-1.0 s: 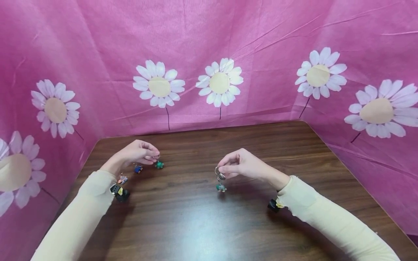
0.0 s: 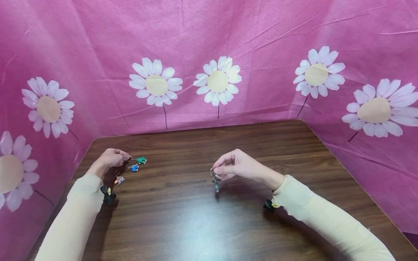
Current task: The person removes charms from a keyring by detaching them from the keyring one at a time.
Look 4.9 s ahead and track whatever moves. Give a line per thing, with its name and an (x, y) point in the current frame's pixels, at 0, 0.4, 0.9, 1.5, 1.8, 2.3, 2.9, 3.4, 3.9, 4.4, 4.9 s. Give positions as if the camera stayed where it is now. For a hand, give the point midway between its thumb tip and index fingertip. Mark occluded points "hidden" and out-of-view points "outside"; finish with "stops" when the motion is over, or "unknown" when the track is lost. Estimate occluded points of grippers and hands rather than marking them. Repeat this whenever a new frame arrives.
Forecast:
green and orange charm keychain: (216, 186) (217, 184) (213, 182) (211, 174) (210, 175) (209, 176) (207, 178) (207, 178) (202, 184) (195, 181) (196, 181)
silver key on a keyring: (215, 178) (216, 175) (214, 174) (210, 166) (209, 166) (208, 166) (209, 164) (211, 164) (210, 167) (211, 172) (209, 173)
left hand: (130, 159) (131, 161) (137, 154) (214, 174) (217, 174) (216, 171) (214, 172) stops
right hand: (218, 173) (219, 171) (217, 168) (214, 160) (213, 160) (214, 160) (215, 159) (216, 161) (215, 163) (214, 167) (213, 170)

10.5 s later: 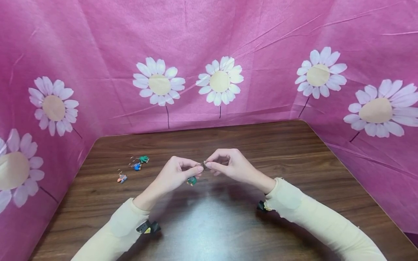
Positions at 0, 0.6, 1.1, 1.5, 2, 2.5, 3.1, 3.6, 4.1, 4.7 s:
green and orange charm keychain: (192, 181) (192, 182) (191, 183) (191, 180) (191, 186) (190, 187) (189, 183) (190, 186) (190, 184) (188, 189)
silver key on a keyring: (205, 165) (206, 167) (206, 172) (205, 169) (207, 172) (209, 177) (205, 172) (207, 171) (206, 171) (208, 181)
left hand: (207, 172) (207, 174) (207, 175) (206, 172) (208, 178) (208, 180) (206, 174) (207, 177) (206, 176) (206, 181)
right hand: (210, 166) (209, 166) (210, 171) (209, 169) (211, 170) (212, 176) (212, 176) (211, 168) (210, 169) (211, 180)

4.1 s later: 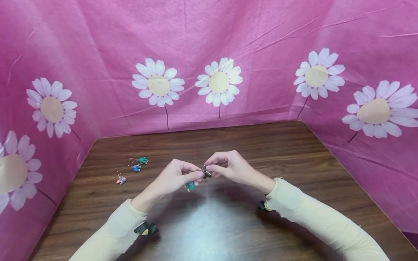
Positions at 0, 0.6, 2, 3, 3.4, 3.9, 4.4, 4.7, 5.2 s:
green and orange charm keychain: (190, 186) (189, 190) (192, 186) (185, 180) (155, 190) (119, 196) (112, 190) stops
silver key on a keyring: (206, 173) (208, 182) (208, 181) (224, 162) (246, 154) (254, 164) (246, 165) stops
left hand: (206, 177) (206, 182) (208, 175) (199, 170) (168, 178) (126, 182) (112, 180) stops
right hand: (210, 170) (211, 181) (213, 180) (226, 159) (246, 151) (252, 159) (251, 159) stops

